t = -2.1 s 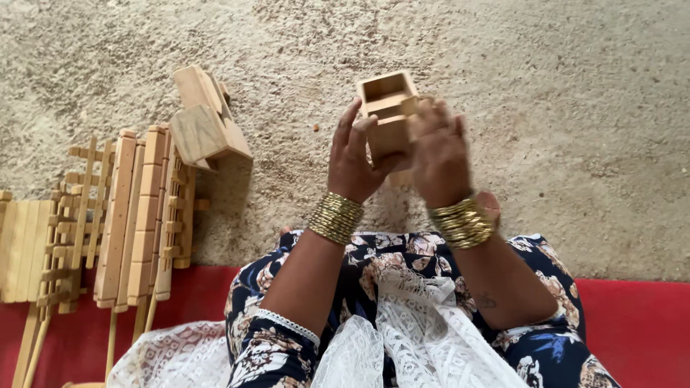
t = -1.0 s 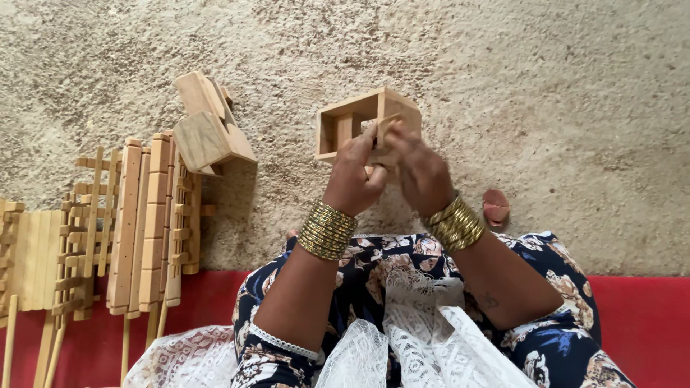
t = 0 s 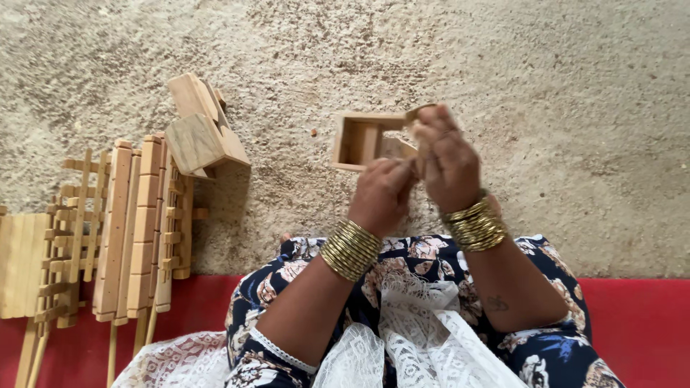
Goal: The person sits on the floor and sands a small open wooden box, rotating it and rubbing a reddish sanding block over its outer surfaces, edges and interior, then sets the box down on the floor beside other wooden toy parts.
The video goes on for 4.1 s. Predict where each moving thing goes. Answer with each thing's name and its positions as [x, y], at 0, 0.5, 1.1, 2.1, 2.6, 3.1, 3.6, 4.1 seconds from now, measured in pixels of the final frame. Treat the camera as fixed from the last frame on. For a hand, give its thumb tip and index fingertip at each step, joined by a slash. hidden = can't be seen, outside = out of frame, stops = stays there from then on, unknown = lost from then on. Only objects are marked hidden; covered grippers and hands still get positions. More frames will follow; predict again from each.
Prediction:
open wooden toy box: [377, 142] [360, 135] [355, 144] [345, 143] [338, 149] [337, 149] [329, 150] [325, 152]
reddish sandpaper piece: [418, 114] [411, 128] [403, 150] [359, 167] [359, 160] [355, 157] [341, 174] [341, 185]
left hand: [418, 174]/[420, 168] [380, 163]/[379, 159] [377, 161]/[373, 168] [313, 145]/[333, 141] [290, 146]/[314, 134] [289, 145]/[312, 131] [268, 151]/[300, 134] [272, 144]/[296, 132]
right hand: [423, 134]/[414, 130] [415, 141]/[407, 127] [409, 152]/[404, 136] [361, 185]/[359, 170] [364, 182]/[358, 162] [368, 176]/[355, 161] [347, 192]/[338, 177] [346, 204]/[334, 191]

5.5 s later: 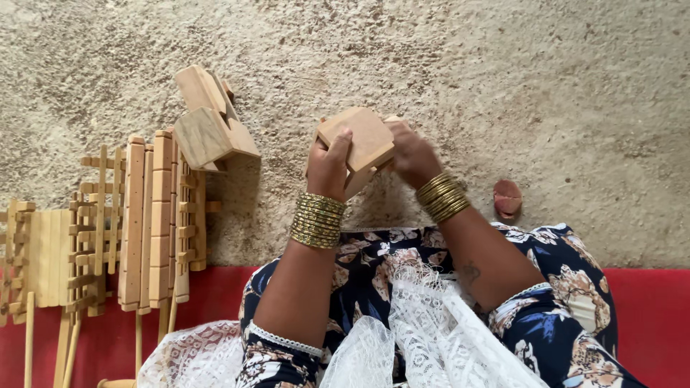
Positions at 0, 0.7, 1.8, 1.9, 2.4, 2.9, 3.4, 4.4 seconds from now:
open wooden toy box: [358, 145] [365, 164] [366, 146] [369, 145] [375, 142] [378, 145] [386, 140] [381, 146]
reddish sandpaper piece: hidden hidden [412, 154] [417, 160] [415, 153] [434, 137] [432, 134] [428, 125]
left hand: [346, 130]/[347, 124] [365, 184]/[359, 167] [354, 137]/[340, 144] [363, 140]/[347, 144] [369, 141]/[356, 139] [370, 137]/[354, 141] [404, 159]/[383, 159] [391, 155]/[361, 162]
right hand: [392, 144]/[383, 142] [361, 168]/[366, 156] [411, 152]/[410, 158] [423, 166]/[420, 175] [421, 169]/[412, 152] [438, 158]/[426, 146] [408, 167]/[407, 173] [430, 136]/[421, 116]

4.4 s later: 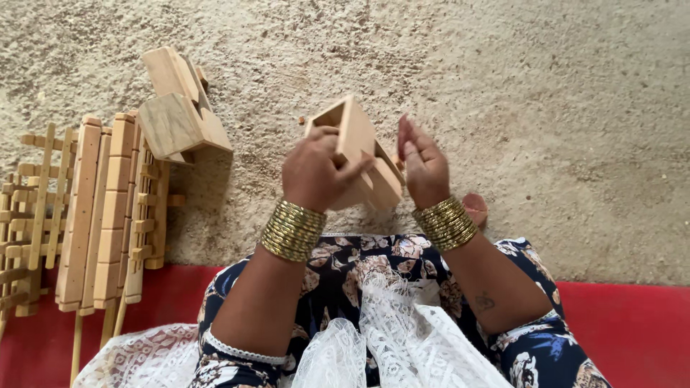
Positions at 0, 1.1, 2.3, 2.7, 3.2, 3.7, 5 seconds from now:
open wooden toy box: [358, 151] [378, 156] [368, 143] [386, 153] [373, 138] [386, 149] [383, 138]
reddish sandpaper piece: [404, 135] [394, 119] [373, 157] [405, 141] [385, 164] [407, 141] hidden
left hand: [368, 161]/[337, 165] [392, 225]/[383, 181] [390, 178]/[363, 160] [381, 200]/[388, 158] [397, 199]/[387, 166] [400, 187]/[396, 182] [324, 121]/[362, 129]
right hand: [406, 146]/[399, 125] [410, 119]/[401, 120] [386, 164]/[381, 163] [425, 139]/[412, 144] [392, 165]/[386, 167] [423, 144]/[412, 147] [346, 199]/[336, 194]

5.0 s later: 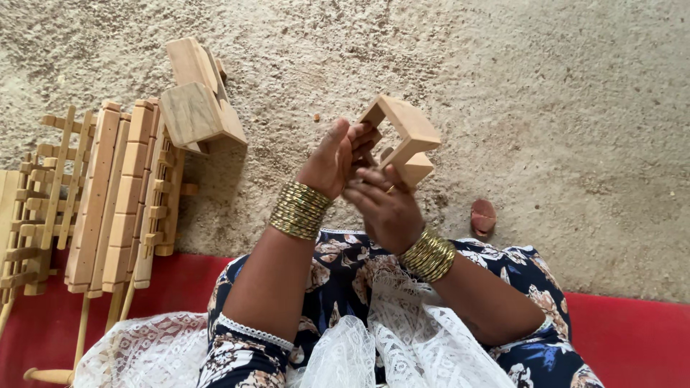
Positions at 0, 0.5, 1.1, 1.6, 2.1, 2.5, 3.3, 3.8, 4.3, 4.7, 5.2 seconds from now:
open wooden toy box: [396, 140] [352, 148] [342, 151] [353, 158] [349, 156] [350, 155] [356, 156] [369, 157] [367, 158] [366, 154] [361, 153]
reddish sandpaper piece: hidden [355, 189] [356, 163] [360, 159] [357, 157] [398, 156] [428, 146] hidden hidden hidden hidden
left hand: [339, 119]/[374, 129] [338, 118]/[334, 114] [318, 117]/[326, 118] [329, 132]/[359, 136] [314, 122]/[347, 130] [315, 114]/[348, 122] [331, 115]/[359, 125] [374, 147]/[373, 143] [362, 135]/[365, 136] [357, 136]/[362, 139] [346, 139]/[350, 139]
right hand: [356, 198]/[346, 193] [371, 187]/[363, 183] [376, 168]/[361, 154] [370, 181]/[362, 160] [376, 182]/[362, 156] [411, 159]/[407, 141] [432, 144]/[438, 136] [386, 173]/[384, 172] [394, 170]/[399, 173] [374, 181]/[371, 173] [357, 176]/[358, 172]

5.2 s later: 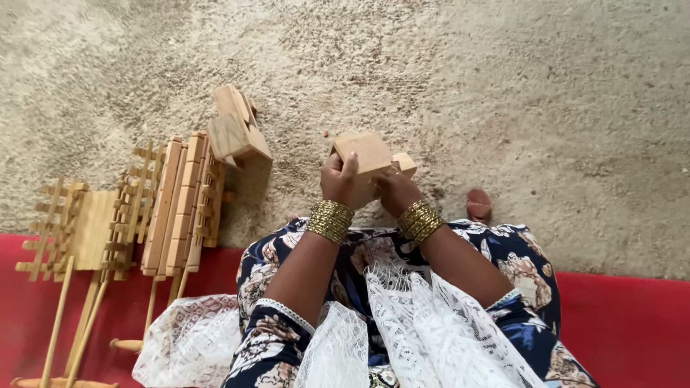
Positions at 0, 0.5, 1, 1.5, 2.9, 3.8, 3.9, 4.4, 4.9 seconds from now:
open wooden toy box: [369, 162] [366, 173] [351, 172] [349, 165] [358, 151] [375, 150] [382, 148] [401, 164] [381, 154]
reddish sandpaper piece: hidden hidden hidden hidden hidden [393, 148] [372, 166] [441, 123] [430, 153]
left hand: [353, 151]/[359, 151] [352, 159]/[349, 171] [354, 181]/[350, 196] [343, 168]/[330, 150] [363, 168]/[362, 159] [351, 149]/[342, 133] [355, 153]/[345, 133] [367, 175]/[373, 151] [346, 162]/[350, 143]
right hand: [370, 183]/[370, 180] [409, 171]/[400, 164] [396, 171]/[391, 159] [388, 176]/[381, 166] [376, 165]/[375, 149] [387, 163]/[390, 151] [374, 177]/[369, 166] [450, 125]/[439, 125] [443, 146]/[432, 152]

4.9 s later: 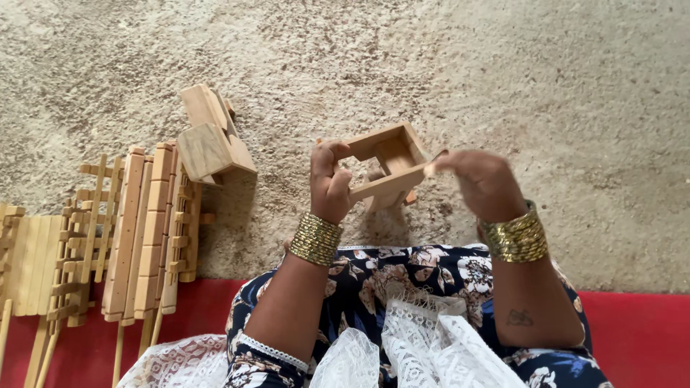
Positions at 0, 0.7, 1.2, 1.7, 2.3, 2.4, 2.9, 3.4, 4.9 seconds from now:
open wooden toy box: [381, 164] [381, 168] [370, 166] [365, 161] [359, 154] [371, 156] [352, 155] [394, 165] [370, 154]
reddish sandpaper piece: [436, 164] hidden hidden [408, 179] [408, 173] [412, 184] [408, 178] hidden [440, 163]
left hand: [342, 174]/[346, 152] [340, 178]/[347, 156] [324, 171]/[328, 149] [323, 168]/[322, 150] [315, 160]/[316, 147] [328, 169]/[329, 153] [305, 159]/[304, 143] [346, 173]/[353, 160] [384, 177]/[371, 180]
right hand: [450, 157]/[437, 163] [411, 161]/[401, 166] [390, 178]/[389, 180] [393, 181]/[397, 176] [407, 181]/[402, 177] [396, 174]/[391, 170] [410, 181]/[402, 176] [394, 167]/[387, 159] [452, 176]/[440, 172]

